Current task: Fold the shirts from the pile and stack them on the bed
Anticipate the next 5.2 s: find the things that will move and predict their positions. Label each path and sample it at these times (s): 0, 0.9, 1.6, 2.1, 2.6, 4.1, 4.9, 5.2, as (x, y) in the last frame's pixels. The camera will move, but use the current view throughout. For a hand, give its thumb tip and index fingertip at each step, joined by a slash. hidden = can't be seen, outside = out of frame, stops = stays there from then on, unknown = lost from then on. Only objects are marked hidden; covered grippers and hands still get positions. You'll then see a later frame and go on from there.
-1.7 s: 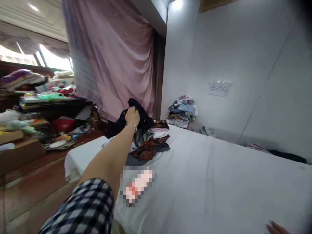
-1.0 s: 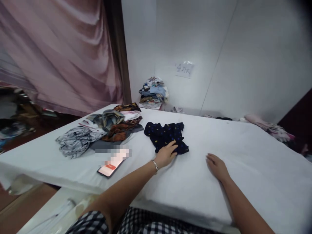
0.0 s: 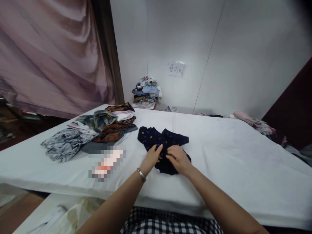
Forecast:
navy shirt with yellow and blue spots: (165, 146) (166, 154) (170, 144) (174, 136) (173, 130) (186, 139) (180, 136) (182, 135)
left hand: (164, 147)/(164, 150) (159, 150)/(162, 147) (161, 130)/(163, 129) (185, 111)/(187, 109) (154, 126)/(157, 118) (182, 116)/(180, 115) unknown
right hand: (168, 155)/(167, 156) (182, 151)/(180, 153) (193, 140)/(190, 135) unknown

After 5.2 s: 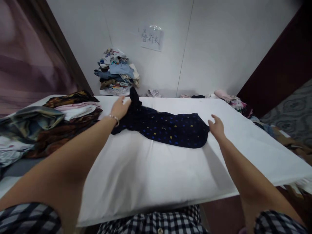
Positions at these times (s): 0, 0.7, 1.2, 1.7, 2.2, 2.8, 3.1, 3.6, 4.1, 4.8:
navy shirt with yellow and blue spots: (162, 126) (162, 122) (168, 138) (171, 141) (167, 140) (158, 149) (156, 152) (152, 155) (155, 130) (163, 135)
left hand: (131, 99)/(126, 97) (133, 128)/(132, 129) (116, 174)/(121, 168) (124, 164)/(126, 159) (128, 131)/(133, 128) (94, 154)/(103, 153) (83, 166)/(94, 160) (80, 176)/(82, 175) unknown
right hand: (207, 119)/(208, 116) (195, 134)/(191, 133) (198, 156)/(188, 150) (213, 163)/(203, 157) (180, 160)/(177, 152) (191, 179)/(189, 182) (208, 182)/(203, 179) (210, 187)/(206, 186) (201, 122)/(199, 125) (221, 138)/(221, 139)

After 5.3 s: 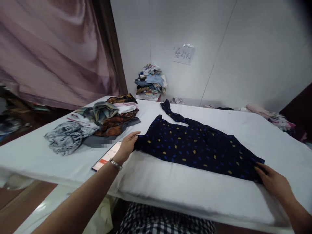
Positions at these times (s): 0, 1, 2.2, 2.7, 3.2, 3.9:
left hand: (139, 136)/(141, 134) (134, 132)/(134, 132) (135, 152)/(137, 149) (129, 165)/(136, 158) (142, 150)/(140, 148) (149, 141)/(146, 141)
right hand: (256, 166)/(257, 164) (256, 166)/(257, 168) (263, 164)/(261, 167) unknown

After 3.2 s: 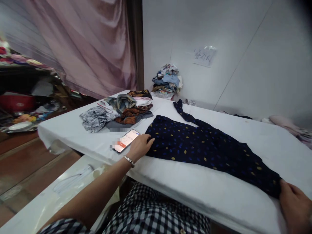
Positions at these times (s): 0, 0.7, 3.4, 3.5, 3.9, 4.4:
navy shirt with yellow and blue spots: (205, 147) (195, 144) (230, 103) (226, 107) (188, 139) (185, 140)
left hand: (153, 138)/(151, 137) (159, 132)/(156, 133) (161, 86)/(160, 84) (161, 86)/(160, 84) (143, 148)/(151, 146) (145, 153)/(151, 149)

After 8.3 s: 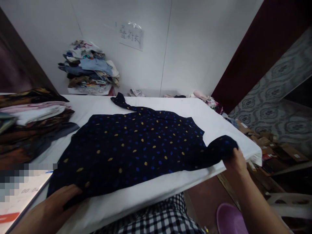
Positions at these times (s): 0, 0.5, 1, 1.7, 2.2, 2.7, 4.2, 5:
navy shirt with yellow and blue spots: hidden (135, 134) (138, 134) (132, 129) (134, 128) (131, 130) (152, 134) (146, 134)

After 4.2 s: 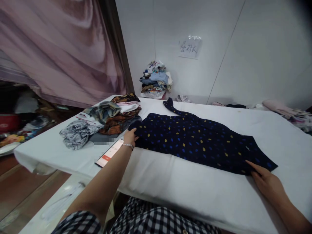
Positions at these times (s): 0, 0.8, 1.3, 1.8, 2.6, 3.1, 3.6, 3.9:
navy shirt with yellow and blue spots: (193, 140) (186, 137) (174, 132) (178, 134) (185, 139) (180, 143) (179, 142) (177, 143)
left hand: (136, 127)/(136, 126) (145, 139)/(144, 136) unknown
right hand: (252, 171)/(246, 161) (260, 175)/(250, 162) (265, 170)/(257, 163) (263, 168)/(254, 158) (218, 147)/(216, 143) (189, 114)/(191, 114) (208, 109)/(207, 111) (203, 109)/(202, 111)

